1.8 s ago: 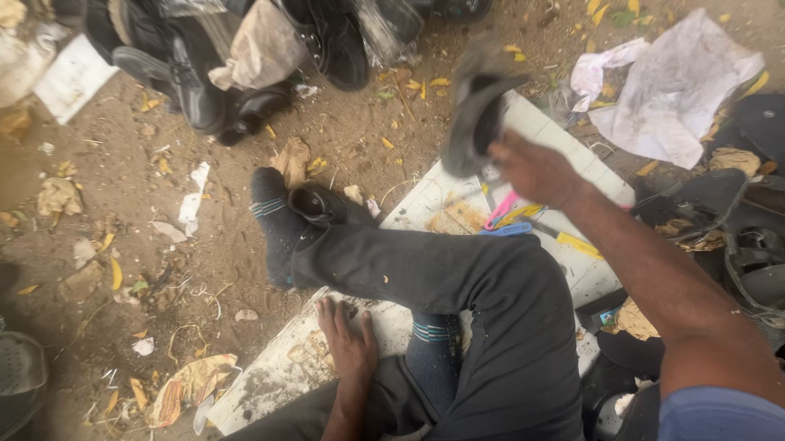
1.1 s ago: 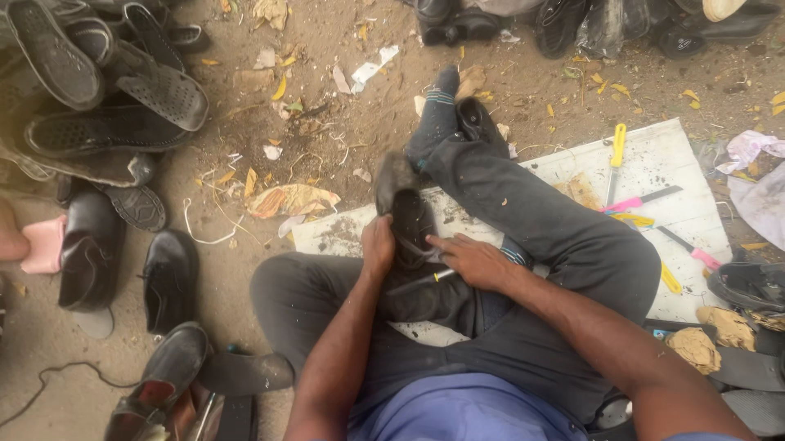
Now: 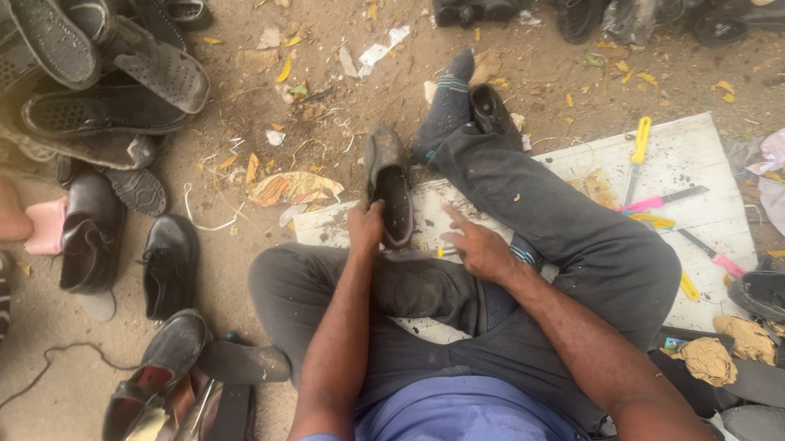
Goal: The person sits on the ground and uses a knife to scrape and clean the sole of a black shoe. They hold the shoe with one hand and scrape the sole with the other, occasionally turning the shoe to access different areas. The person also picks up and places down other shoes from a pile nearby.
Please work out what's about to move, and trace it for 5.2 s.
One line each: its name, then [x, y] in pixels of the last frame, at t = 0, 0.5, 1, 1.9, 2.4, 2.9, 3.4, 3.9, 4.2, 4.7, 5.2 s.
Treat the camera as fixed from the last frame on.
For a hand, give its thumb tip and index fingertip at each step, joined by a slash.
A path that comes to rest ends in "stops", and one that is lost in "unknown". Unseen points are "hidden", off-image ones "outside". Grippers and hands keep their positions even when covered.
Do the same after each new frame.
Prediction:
dusty strap shoe with purple lining: [389, 186] [393, 187] [393, 184] [398, 176] [390, 162] [403, 183] stops
knife with yellow-collared dark handle: [427, 252] [435, 231] [435, 229] [450, 212] [442, 196] [455, 205] [455, 205] [461, 205] [463, 207] [453, 206] [450, 206]
black strap shoe with red insole: [157, 370] [157, 370] [157, 370] [157, 370] [157, 370] [175, 351] [152, 350] [300, 162] [335, 160] [344, 165] [292, 156]
left hand: [379, 203]/[379, 202] [375, 199]/[380, 179] [390, 193]/[374, 179] [373, 182]/[371, 183] [358, 177]/[340, 167] [189, 361]/[179, 359] [174, 338]/[174, 345] [326, 173]/[329, 172] [357, 185]/[352, 172] [372, 196]/[340, 180] [313, 190]/[292, 174]
right hand: [459, 244]/[446, 240] [464, 240]/[453, 228] [461, 237]/[453, 227] [459, 228]/[457, 214] [452, 220]/[448, 208] [470, 224]/[468, 210] [470, 224]/[470, 210] [476, 223]/[475, 209] [475, 226]/[473, 211] [484, 222]/[479, 215] [482, 224]/[475, 219]

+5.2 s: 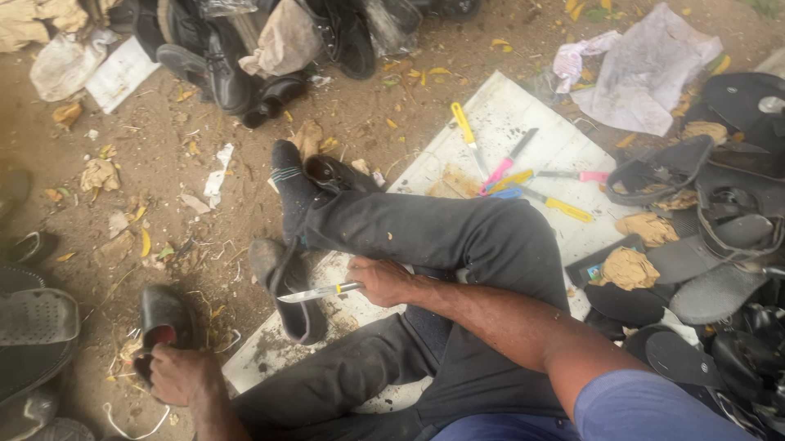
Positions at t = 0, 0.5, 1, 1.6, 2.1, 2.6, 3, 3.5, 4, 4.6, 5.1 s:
dusty strap shoe with purple lining: [286, 289] [288, 299] [235, 278] [210, 272] stops
knife with yellow-collared dark handle: [321, 292] [329, 297] [337, 300] [327, 285] [427, 3] [307, 168] [387, 81] hidden hidden hidden [349, 108]
black strap shoe with red insole: [163, 334] [163, 357] stops
worn black lace-up shoe: [346, 37] [346, 37] [346, 37] [346, 37] [346, 37] [321, 131] [359, 144] stops
large dusty black shoe: hidden hidden hidden hidden hidden [337, 61] [326, 96] stops
small black strap shoe: hidden hidden hidden hidden hidden [432, 17] [432, 17] hidden hidden [454, 26] [451, 78]
left hand: [198, 355]/[164, 355] [283, 312]/[267, 312] [229, 294]/[194, 301] [233, 298]/[205, 291] [273, 271]/[271, 269] [281, 278]/[282, 276] [279, 270]/[279, 270] [275, 261]/[266, 251] [275, 262]/[270, 253] [281, 268]/[274, 257] [290, 273]/[283, 262]
right hand: [358, 288]/[351, 287] [360, 298]/[354, 295] [357, 306]/[350, 298] [344, 293]/[349, 288] [404, 9]/[413, 8] [348, 170]/[338, 163] [385, 101]/[391, 99] [424, 27]/[427, 18] [431, 39]/[428, 29] outside [384, 104]/[388, 98]

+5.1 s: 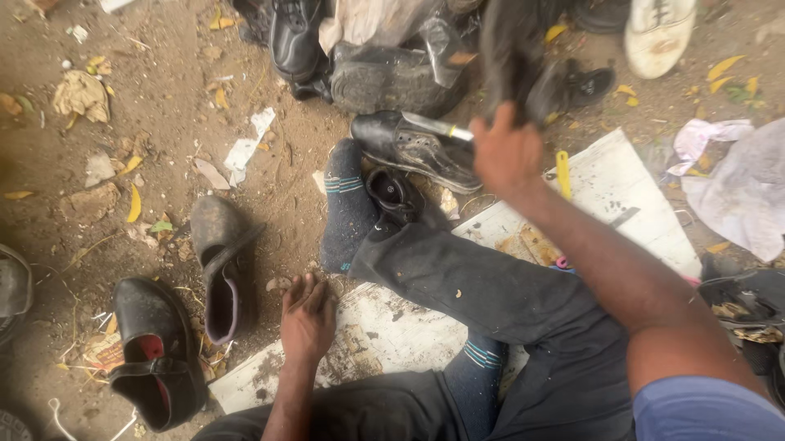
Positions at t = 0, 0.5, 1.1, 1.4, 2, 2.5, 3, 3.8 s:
knife with yellow-collared dark handle: [442, 127] [434, 178] [497, 204] outside [411, 354] [404, 353] [399, 354] [388, 353]
scuffed black buckle shoe: [513, 55] [461, 107] [466, 149] [300, 269] [303, 284] [298, 287] [299, 286] [283, 265]
left hand: [329, 295]/[321, 278] [332, 300]/[325, 284] [329, 313]/[326, 301] [309, 333]/[304, 311] [304, 352]/[266, 339] [267, 352]/[265, 340] [305, 342]/[273, 342] [332, 311]/[316, 298]
right hand: [486, 136]/[492, 130] [457, 205]/[463, 187] [490, 231]/[501, 234] [345, 439]/outside [408, 377]/[423, 371] [401, 377]/[416, 371] [396, 378]/[414, 372] [391, 363]/[402, 367]

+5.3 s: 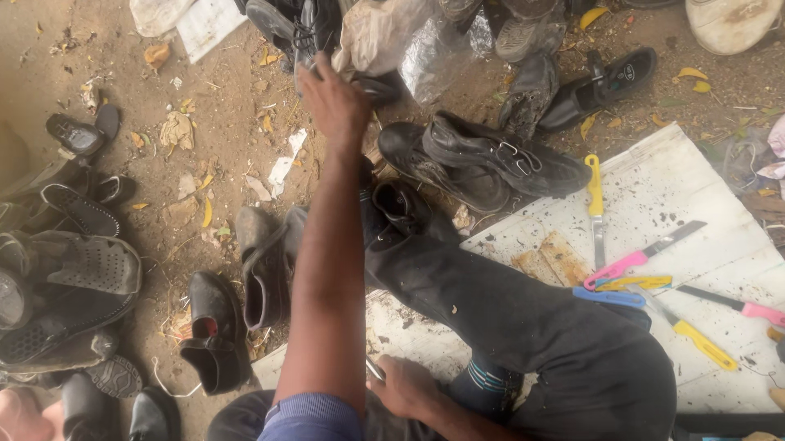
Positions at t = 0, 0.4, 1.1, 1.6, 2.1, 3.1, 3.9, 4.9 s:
knife with yellow-collared dark handle: [373, 367] [356, 354] [370, 372] [371, 369] [372, 367] hidden [373, 362] [369, 323]
worn black lace-up shoe: [442, 169] [442, 169] [442, 169] [442, 169] [442, 169] [442, 169] [363, 282] [354, 384]
black lace-up shoe with thick treaded sole: [315, 31] [316, 63] [421, 158] [443, 178] [422, 161] [435, 148] stops
crumpled beige cloth: [380, 34] [380, 34] [421, 58] [410, 62] stops
left hand: [355, 79]/[317, 55] [347, 108]/[322, 88] [443, 213]/[417, 180] [472, 233]/[449, 219] [432, 216]/[425, 172] [510, 248]/[503, 216] [369, 388]/[344, 373] [294, 415]/[292, 384]
right hand: [369, 382]/[385, 376] [366, 385]/[383, 381] [369, 388]/[385, 382] [364, 379]/[373, 368] [362, 379]/[376, 361] [366, 382]/[371, 367] [370, 381]/[376, 360] [384, 351]/[394, 341]

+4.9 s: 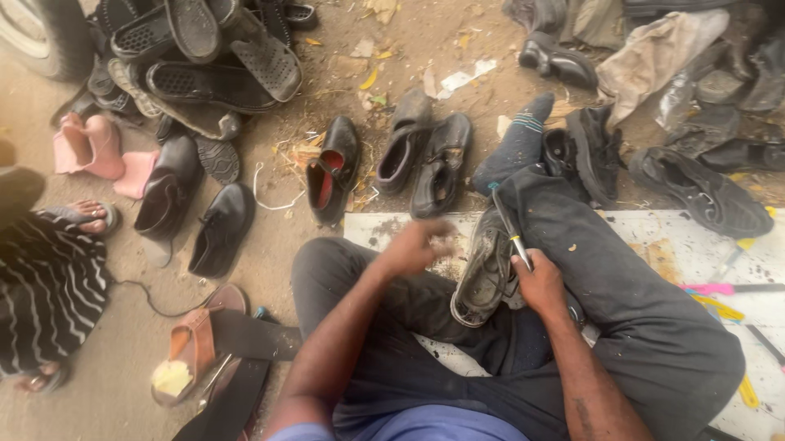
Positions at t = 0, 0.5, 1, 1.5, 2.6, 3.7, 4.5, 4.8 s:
knife with yellow-collared dark handle: [512, 230] [509, 230] [509, 225] [499, 221] [499, 238] [525, 283] [464, 224] [462, 223]
worn black lace-up shoe: [485, 266] [485, 266] [485, 266] [476, 256] [445, 152] [458, 209] [454, 204] [455, 200]
scuffed black buckle shoe: [442, 165] [442, 165] [442, 165] [442, 165] [423, 106] stops
left hand: [452, 248]/[451, 230] [352, 189]/[336, 168] [364, 193]/[351, 172] [492, 279]/[463, 238] [427, 156]/[426, 149] [438, 228]/[443, 227] [441, 224]/[444, 225] [446, 227]/[450, 225]
right hand: [515, 258]/[521, 257] [511, 257]/[518, 257] [510, 251]/[515, 255] [504, 246]/[508, 245] [506, 264]/[510, 261] [519, 291]/[516, 287] [478, 250]/[490, 254] [478, 236]/[491, 244]

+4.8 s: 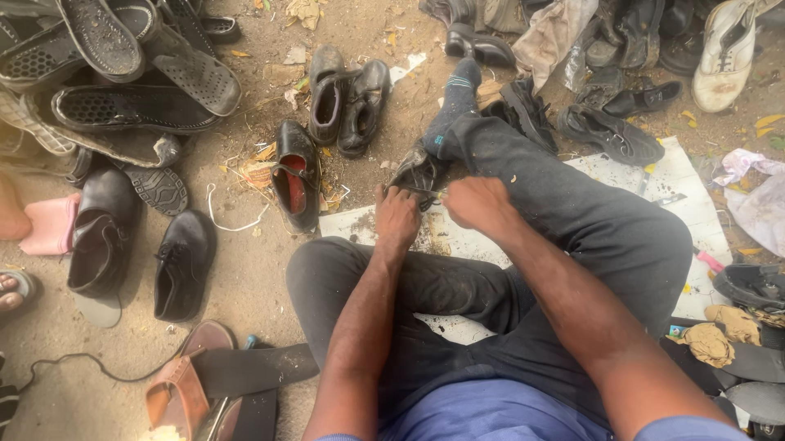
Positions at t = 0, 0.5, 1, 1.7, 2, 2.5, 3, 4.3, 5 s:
knife with yellow-collared dark handle: [429, 192] [434, 198] [424, 199] [425, 209] [423, 217] [454, 230] [444, 235] [461, 253] [466, 213]
worn black lace-up shoe: [415, 178] [417, 175] [413, 178] [417, 173] [417, 174] [441, 177] [449, 181] [446, 194] [406, 177]
left hand: [413, 202]/[416, 201] [413, 199]/[416, 201] [415, 201]/[413, 195] [412, 196]/[410, 190] [413, 193]/[409, 190] [452, 203]/[450, 199] [457, 204]/[459, 200] [440, 222]/[447, 227] [456, 183]/[451, 185]
right hand: [447, 200]/[459, 205] [448, 215]/[460, 217] [436, 213]/[444, 216] [437, 219]/[436, 234] [427, 221]/[423, 235] [459, 241]/[454, 247] [447, 245]/[444, 256] [469, 262]/[462, 274] [473, 222]/[475, 235]

